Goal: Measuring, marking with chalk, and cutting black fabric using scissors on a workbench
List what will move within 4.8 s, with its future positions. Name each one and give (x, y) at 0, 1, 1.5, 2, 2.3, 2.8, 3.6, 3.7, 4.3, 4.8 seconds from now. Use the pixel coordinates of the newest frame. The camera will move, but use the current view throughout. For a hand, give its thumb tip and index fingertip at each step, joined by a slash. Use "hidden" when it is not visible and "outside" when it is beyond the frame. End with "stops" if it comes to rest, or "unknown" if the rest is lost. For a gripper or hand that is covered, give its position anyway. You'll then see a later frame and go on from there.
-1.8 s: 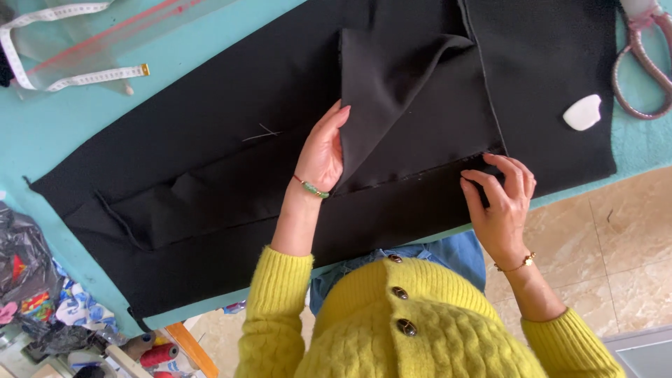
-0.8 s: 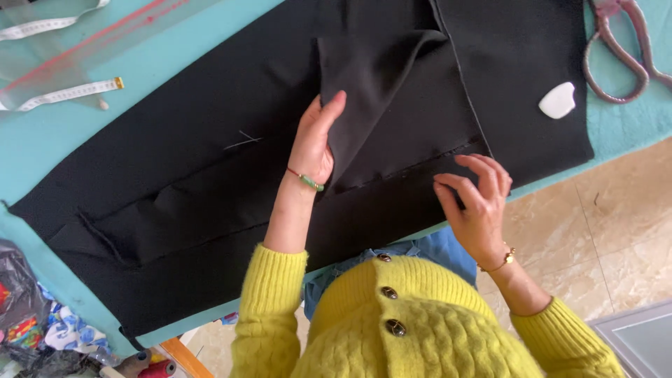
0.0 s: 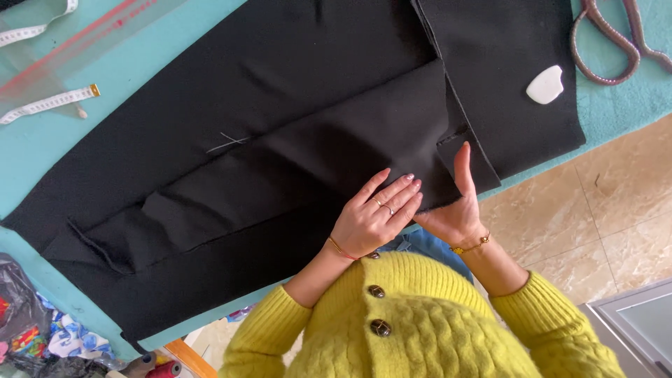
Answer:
large black fabric panel with chalk cross: (273, 173) (266, 175) (232, 182) (221, 186) (222, 188) (221, 197) (229, 189) (225, 188) (214, 195) (263, 159)
left hand: (406, 207)/(425, 194) (411, 221)/(423, 208) (323, 221)/(340, 208) (130, 267)/(120, 253) (44, 246)/(8, 257) (108, 249)/(81, 234) (14, 229)/(5, 239) (1, 226)/outside (111, 305)/(94, 315) (161, 268)/(128, 224)
right hand: (475, 139)/(406, 144) (417, 124)/(422, 135) (411, 67)/(393, 36) (402, 115)/(369, 108) (365, 0)/outside (237, 108)/(212, 94) (281, 0)/outside outside (340, 153)/(354, 120) (424, 167)/(459, 144)

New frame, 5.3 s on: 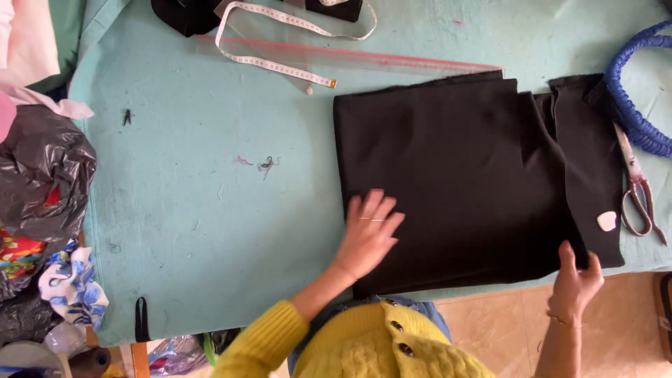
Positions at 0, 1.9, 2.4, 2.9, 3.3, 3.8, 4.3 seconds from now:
large black fabric panel with chalk cross: (457, 189) (419, 186) stops
black fabric piece with wavy edge: (189, 15) hidden hidden (204, 93) (305, 102) (418, 187) (403, 190)
white measuring tape: (284, 37) (284, 37) (297, 35) (309, 34) (316, 33) stops
right hand: (562, 244)/(568, 249) (424, 202)/(434, 177) (378, 195)/(392, 158) (273, 149)/(276, 111) (587, 69)/(573, 4) (542, 226)/(543, 204) (490, 242)/(467, 230)

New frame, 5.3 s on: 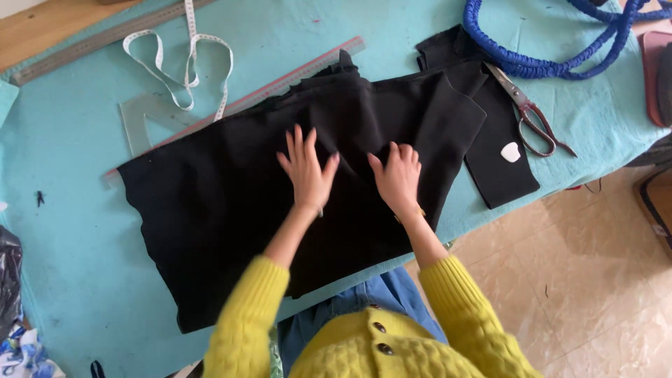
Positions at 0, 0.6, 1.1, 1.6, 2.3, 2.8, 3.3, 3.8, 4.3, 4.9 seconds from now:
large black fabric panel with chalk cross: (331, 71) (347, 98) (205, 249) (232, 226) (226, 211) stops
black fabric piece with wavy edge: (299, 194) (290, 204) (203, 249) (231, 226) (226, 211) stops
small narrow black fabric piece: (496, 136) (496, 136) (496, 136) (496, 136) (496, 136) (496, 136) (496, 136) (494, 106) (531, 168) (439, 164)
white tailor's chalk: (510, 152) (510, 152) (510, 152) (513, 150) (518, 147) (507, 133) (533, 153) hidden hidden hidden
left hand: (335, 157)/(312, 132) (283, 235)/(250, 224) (239, 251)/(225, 241) (176, 220)/(169, 202) (466, 148)/(474, 126) (463, 146)/(462, 123) (463, 146)/(463, 124) (474, 179)/(480, 147) (431, 157)/(451, 148) (366, 152)/(357, 139)
right hand: (368, 161)/(391, 145) (346, 167)/(364, 157) (274, 246)/(239, 223) (482, 143)/(483, 127) (505, 152)/(521, 146) (498, 139)/(503, 139) (522, 167)/(523, 159) (520, 194)/(520, 188) (643, 165)/(624, 171) (545, 137)/(540, 125)

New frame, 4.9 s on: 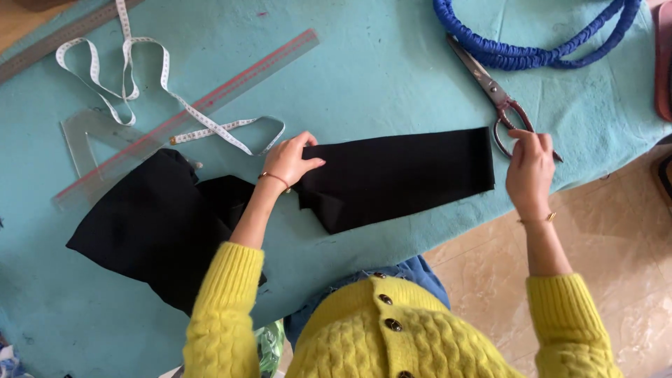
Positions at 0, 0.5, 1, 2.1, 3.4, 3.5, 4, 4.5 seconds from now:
large black fabric panel with chalk cross: (163, 231) (163, 231) (163, 231) (163, 231) (163, 231) (163, 231) (188, 251) (189, 249)
black fabric piece with wavy edge: (163, 231) (163, 231) (163, 231) (163, 231) (163, 231) (163, 231) (177, 259) (170, 260)
small narrow black fabric piece: (397, 176) (388, 183) (388, 183) (389, 176) (333, 180) (299, 180) (179, 224) (195, 231)
white tailor's chalk: hidden (389, 161) (415, 164) (552, 120) stops
left hand: (322, 162)/(313, 147) (305, 166)/(291, 159) (305, 169)/(284, 163) (327, 195)/(319, 183) (300, 189)/(303, 177) (264, 202)/(281, 185) (157, 267)/(122, 271) (175, 257)/(193, 246)
right hand: (516, 146)/(511, 131) (390, 161)/(392, 162) (416, 166)/(422, 164) (520, 141)/(534, 128) (322, 199)/(334, 193) (265, 228)/(272, 218) (181, 232)/(204, 190) (173, 259)/(194, 233)

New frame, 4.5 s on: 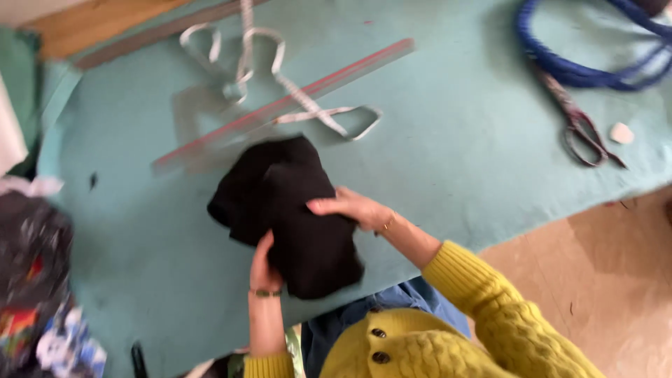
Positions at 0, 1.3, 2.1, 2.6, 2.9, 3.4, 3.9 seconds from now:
large black fabric panel with chalk cross: (289, 215) outside outside outside outside outside hidden
black fabric piece with wavy edge: (289, 215) outside outside outside outside hidden hidden
white tailor's chalk: (622, 133) (622, 133) (622, 133) (615, 126) (611, 124) (474, 132) (250, 255)
left hand: (275, 222)/(281, 219) (396, 173)/(377, 155) (374, 144)/(354, 126) unknown
right hand: (303, 209)/(302, 198) outside (618, 150)/(630, 142) (606, 131)/(625, 119) (608, 125)/(618, 120) (473, 136)/(475, 125) (246, 262)/(241, 249)

